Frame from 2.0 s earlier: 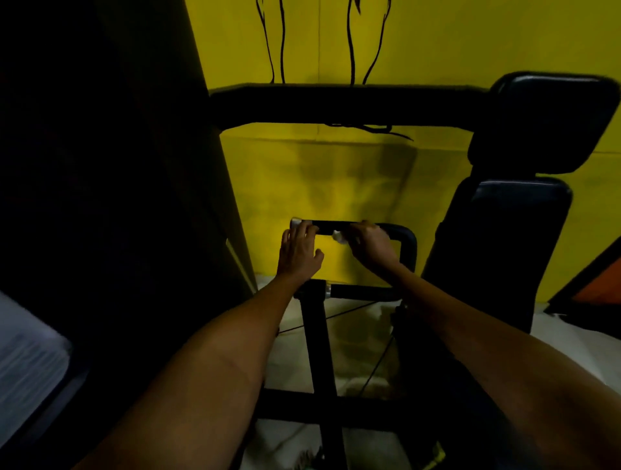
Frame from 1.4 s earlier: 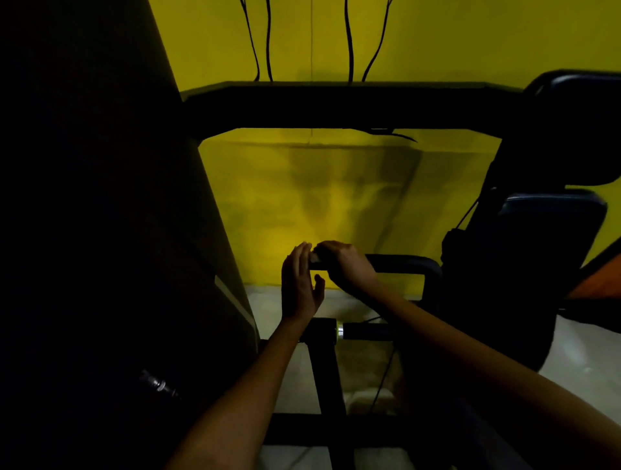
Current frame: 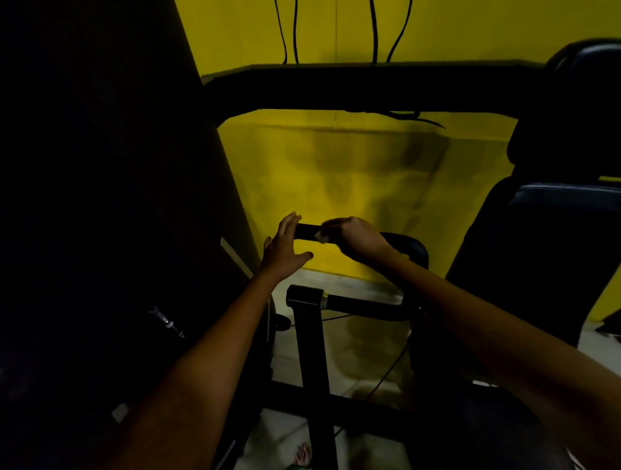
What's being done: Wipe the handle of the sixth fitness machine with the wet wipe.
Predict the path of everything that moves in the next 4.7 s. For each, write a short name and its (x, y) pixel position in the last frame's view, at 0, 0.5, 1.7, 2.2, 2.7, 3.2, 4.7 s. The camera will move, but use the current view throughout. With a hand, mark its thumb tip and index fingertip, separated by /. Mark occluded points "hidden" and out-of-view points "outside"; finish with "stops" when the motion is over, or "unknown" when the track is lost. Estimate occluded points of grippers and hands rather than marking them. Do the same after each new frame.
small white wet wipe: (321, 235) (338, 234) (369, 238) (367, 232) (362, 238) (369, 242) (389, 239)
left hand: (311, 253)/(300, 217) (312, 231)/(308, 222) (326, 232)/(316, 226) (327, 234)/(317, 225) (327, 236)/(317, 224) (325, 236)/(316, 222) (333, 238)/(314, 222)
right hand: (338, 237)/(323, 238) (350, 232)/(346, 235) (377, 234)/(374, 238) (371, 230)/(375, 239) (376, 243)/(365, 241) (384, 247)/(369, 245) (398, 241)/(392, 242)

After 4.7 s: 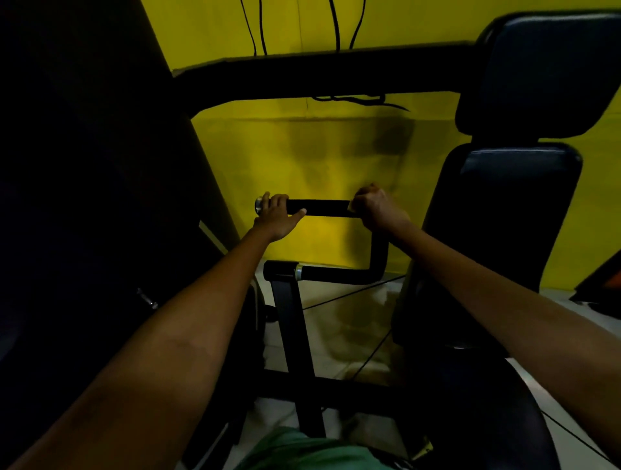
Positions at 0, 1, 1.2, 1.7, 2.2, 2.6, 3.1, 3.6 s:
small white wet wipe: (352, 205) (339, 206) (355, 204) (357, 206) (370, 211) (380, 218) (378, 216) (378, 239)
right hand: (360, 205)/(355, 208) (353, 213)/(344, 215) (368, 208)/(358, 207) (365, 210)/(359, 211) (374, 218)/(371, 214) (384, 224)/(382, 218) (378, 223)/(379, 216) (377, 253)/(377, 241)

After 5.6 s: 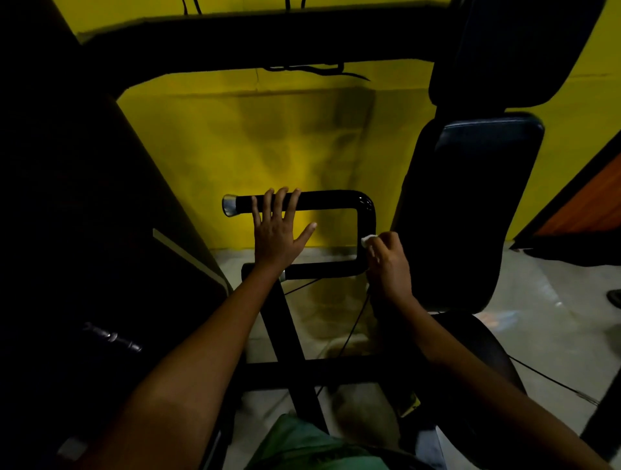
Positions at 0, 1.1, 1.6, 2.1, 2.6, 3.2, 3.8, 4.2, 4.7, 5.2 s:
small white wet wipe: (368, 240) (341, 268) (314, 270) (302, 270) (291, 271) (284, 270) (306, 274) (318, 274) (284, 273) (341, 270)
left hand: (312, 220)/(294, 191) (303, 231)/(287, 199) (279, 285)/(262, 257) (274, 275)/(262, 257) (263, 267)/(261, 257) (264, 267)/(261, 262) stops
right hand: (369, 250)/(368, 244) (354, 278)/(346, 274) (328, 279)/(319, 274) (313, 271)/(306, 270) (299, 268)/(296, 267) (289, 272)/(285, 276) (315, 278)/(311, 275) (312, 283)/(319, 278) (294, 281)/(293, 280) (353, 286)/(344, 277)

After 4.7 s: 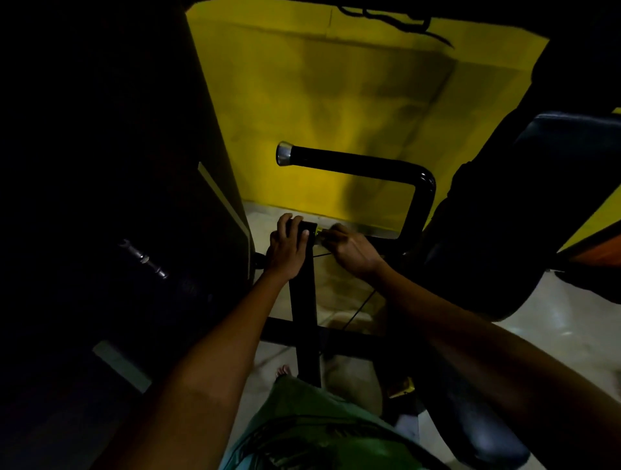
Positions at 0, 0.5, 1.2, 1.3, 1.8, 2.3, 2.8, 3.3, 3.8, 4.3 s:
small white wet wipe: (322, 236) (380, 247) (377, 275) (357, 266) (388, 261) (422, 240) (426, 223) (433, 203) (428, 172) (426, 172)
left hand: (307, 228)/(299, 218) (307, 229)/(299, 221) (320, 230)/(312, 220) (321, 231)/(311, 221) (317, 230)/(313, 218) (321, 231)/(312, 218) stops
right hand: (331, 246)/(329, 246) (388, 266)/(381, 255) (382, 274)/(377, 273) (360, 268)/(353, 263) (388, 263)/(390, 259) (425, 233)/(427, 233) (429, 225)/(429, 223) (437, 208)/(439, 202) (430, 176)/(430, 169) (431, 178)/(426, 166)

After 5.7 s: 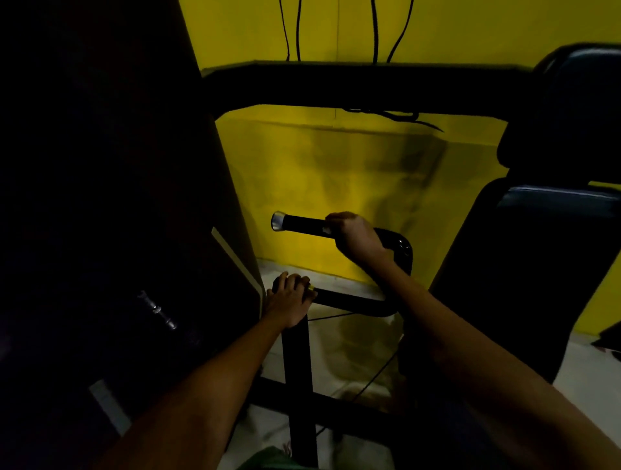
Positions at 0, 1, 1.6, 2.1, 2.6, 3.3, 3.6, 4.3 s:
small white wet wipe: (327, 230) (311, 220) (287, 226) (296, 231) (337, 236) (485, 310) outside outside
left hand: (313, 291)/(305, 278) (310, 300)/(305, 275) (314, 316)/(304, 275) (309, 319)/(303, 275) (309, 318)/(303, 278) (418, 347)/(407, 351) (511, 402)/(493, 399) outside
right hand: (338, 230)/(330, 235) (316, 223)/(312, 222) (294, 228)/(292, 232) (308, 227)/(296, 226) (351, 236)/(338, 239) (502, 320)/(486, 311) outside outside

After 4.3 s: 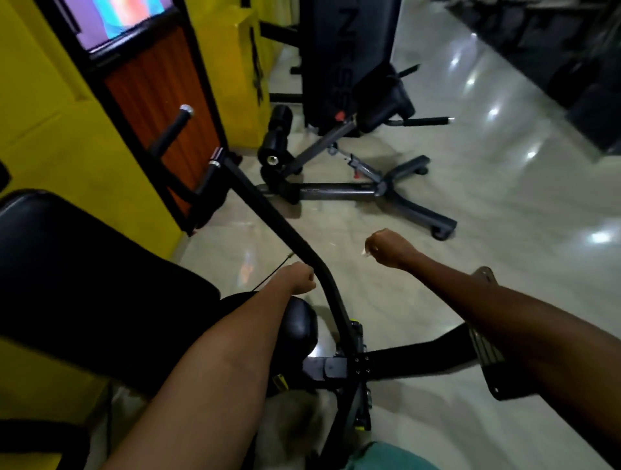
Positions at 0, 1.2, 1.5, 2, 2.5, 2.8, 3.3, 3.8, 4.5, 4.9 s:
small white wet wipe: (367, 251) (554, 244) (550, 239) (494, 194) (430, 156) (399, 158) (319, 153) (238, 144) (178, 117) (175, 117)
left hand: (311, 283)/(306, 282) (511, 258)/(494, 260) (519, 237)/(500, 236) (468, 207)/(452, 211) (420, 184)/(411, 194) (402, 191)/(392, 199) (318, 181)/(318, 190) (232, 161)/(238, 169) (178, 149)/(149, 138) (178, 154)/(150, 141)
right hand: (376, 249)/(369, 249) (558, 244)/(551, 243) (550, 238)/(548, 237) (496, 192)/(492, 192) (431, 151)/(431, 151) (402, 158)/(397, 158) (320, 153)/(317, 153) (239, 143)/(238, 145) (182, 112)/(177, 118) (180, 112)/(171, 115)

